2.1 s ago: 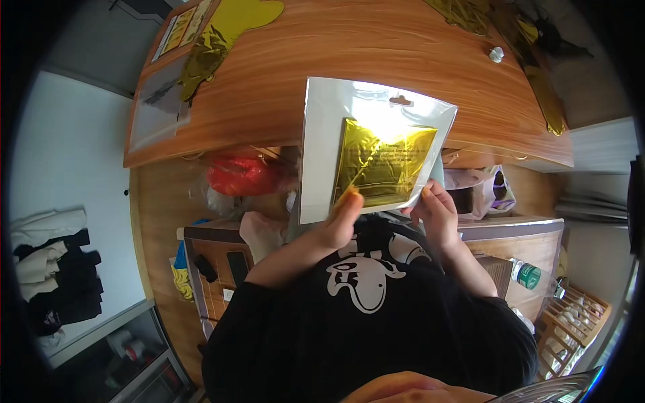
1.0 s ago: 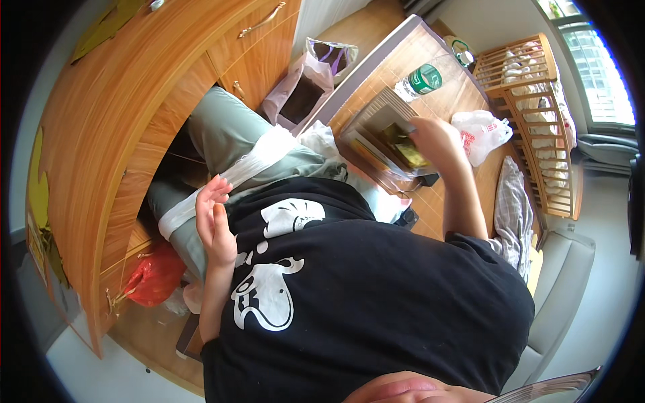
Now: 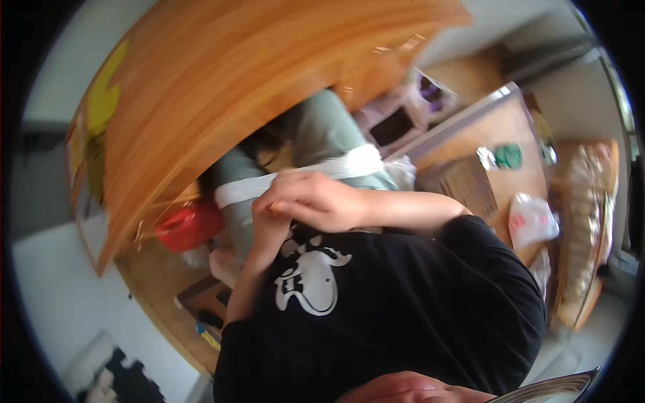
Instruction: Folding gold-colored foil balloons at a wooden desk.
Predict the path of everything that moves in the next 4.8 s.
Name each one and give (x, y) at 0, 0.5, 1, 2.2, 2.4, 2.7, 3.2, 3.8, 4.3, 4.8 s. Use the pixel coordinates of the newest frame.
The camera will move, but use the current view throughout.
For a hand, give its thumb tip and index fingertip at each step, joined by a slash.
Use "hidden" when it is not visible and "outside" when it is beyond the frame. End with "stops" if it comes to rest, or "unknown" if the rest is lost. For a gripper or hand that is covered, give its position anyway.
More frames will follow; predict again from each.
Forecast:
thin clear plastic strip: hidden (215, 212) (196, 221) hidden hidden hidden hidden hidden hidden hidden
left hand: (297, 195)/(293, 191) (208, 225)/(211, 221) (185, 231)/(183, 229) (194, 240)/(192, 243) (193, 239)/(190, 241) (186, 250)/(178, 259) (153, 34)/(144, 29) outside outside outside
right hand: (277, 210)/(263, 208) (218, 197)/(215, 202) (196, 209)/(189, 208) (191, 230)/(174, 230) (198, 218)/(184, 220) (247, 185)/(241, 195) outside outside unknown

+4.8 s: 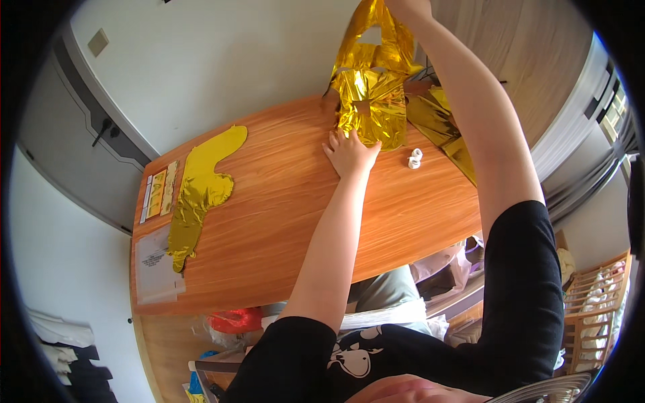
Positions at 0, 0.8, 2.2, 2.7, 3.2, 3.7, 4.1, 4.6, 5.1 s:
gold foil letter A balloon: (375, 48) (405, 28) (458, 342) (336, 246) (281, 208) (256, 217) stops
gold foil letter F balloon: (202, 186) (202, 186) (202, 186) (202, 186) (202, 186) (202, 186) (205, 184) (203, 183) (264, 92)
left hand: (379, 143)/(352, 129) (386, 143)/(354, 127) (357, 304)/(357, 300) (278, 265)/(260, 257) (229, 219)/(210, 200) (188, 263)/(174, 258) (187, 264)/(176, 260) (187, 269)/(180, 265) (186, 274)/(179, 269)
right hand: outside outside (497, 388)/(513, 380) (306, 161)/(290, 134) (325, 209)/(316, 188) (211, 245)/(205, 234) (186, 256)/(189, 249) (177, 239)/(181, 236) (303, 68)/(294, 59)

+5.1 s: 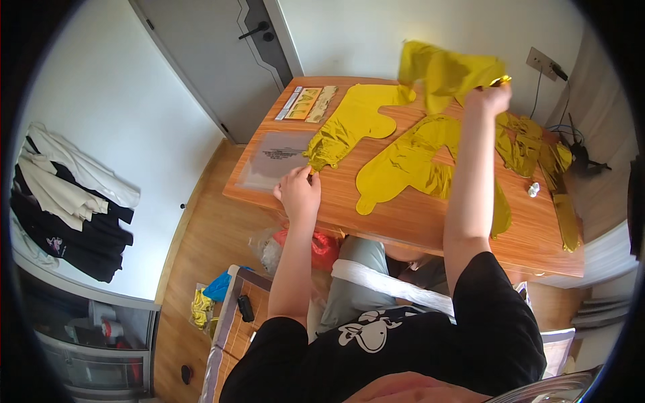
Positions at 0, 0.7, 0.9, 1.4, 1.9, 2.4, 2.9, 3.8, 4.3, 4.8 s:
gold foil letter F balloon: (448, 73) (468, 174) (471, 182) (469, 197) (455, 182) (450, 174) (464, 172) stops
left hand: (315, 176)/(309, 169) (390, 195)/(388, 177) (391, 199)/(390, 181) (390, 200)/(390, 181) (390, 202)/(390, 180) (386, 198)/(386, 178) (378, 186)/(381, 174) (565, 243)/(571, 235) (572, 232)/(570, 228) (572, 234)/(573, 225)
right hand: (503, 78)/(497, 66) (442, 231)/(438, 234) (451, 238)/(441, 231) (470, 216)/(473, 191) (446, 204)/(453, 173) (443, 191)/(448, 162) (515, 192)/(520, 170) (571, 247)/(572, 244) (576, 242)/(575, 240) (574, 241)/(575, 243)

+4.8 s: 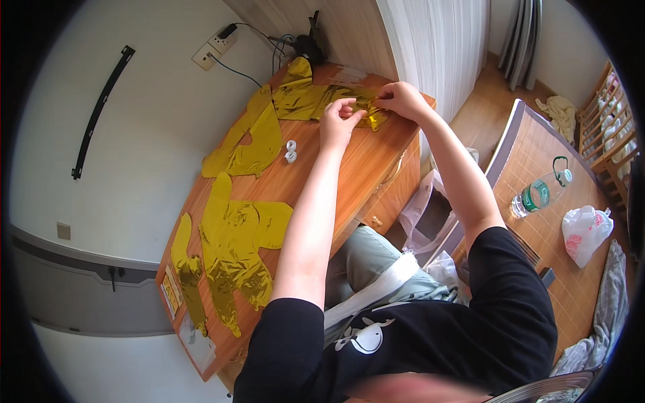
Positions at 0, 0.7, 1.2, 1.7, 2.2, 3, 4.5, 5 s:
gold foil letter L balloon: (322, 101) (321, 100) (314, 102) (329, 89) (266, 17) (219, 216) (168, 159) (187, 164)
left hand: (362, 108)/(355, 101) (373, 115)/(362, 106) (359, 107)/(354, 107) (363, 114)/(347, 109) (363, 111)/(341, 104) (344, 276)/(344, 216) (205, 220)/(200, 208) (199, 216)/(207, 215)
right hand: (376, 103)/(382, 99) (375, 95)/(382, 96) (371, 103)/(377, 95) (344, 61)/(348, 58) outside (239, 25)/(212, 15) (53, 121)/(61, 86) (88, 108)/(100, 82)

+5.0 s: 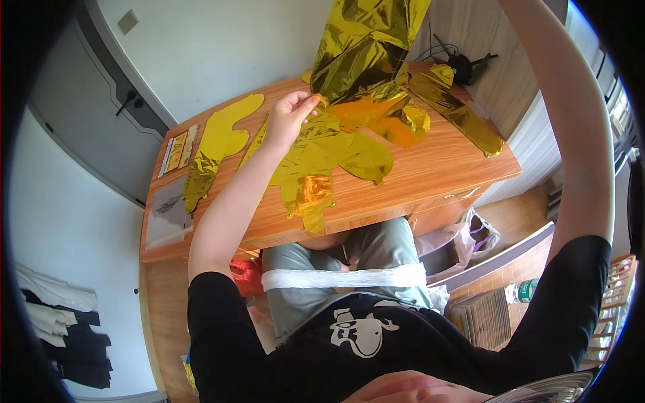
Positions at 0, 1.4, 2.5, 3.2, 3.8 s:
gold foil letter L balloon: (368, 48) (338, 41) (305, 147) (304, 155) (304, 155)
left hand: (317, 94)/(317, 101) (293, 63)/(293, 63) (277, 131)/(271, 119) (290, 162)/(286, 138) (292, 157)/(285, 133)
right hand: outside outside (320, 200)/(311, 182) (350, 137)/(346, 130) (353, 139)/(348, 132)

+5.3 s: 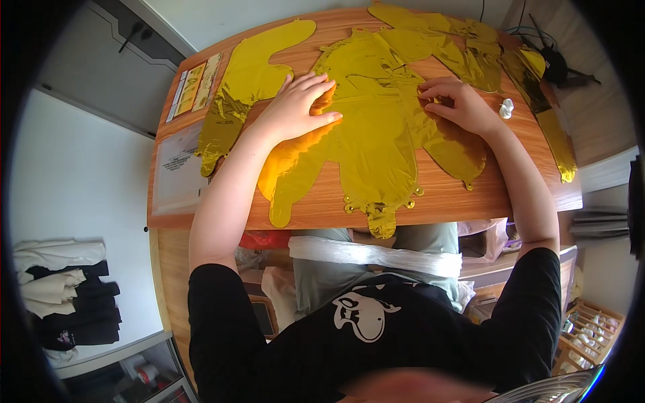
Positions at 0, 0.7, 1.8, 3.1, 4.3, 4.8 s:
gold foil letter L balloon: (373, 126) (373, 126) (373, 126) (381, 110) (379, 117) (379, 119)
right hand: (432, 107)/(426, 97) (431, 108)/(425, 96) (432, 109)/(426, 98) (408, 31)/(423, 29) (376, 44)/(367, 29) (370, 45)/(373, 41)

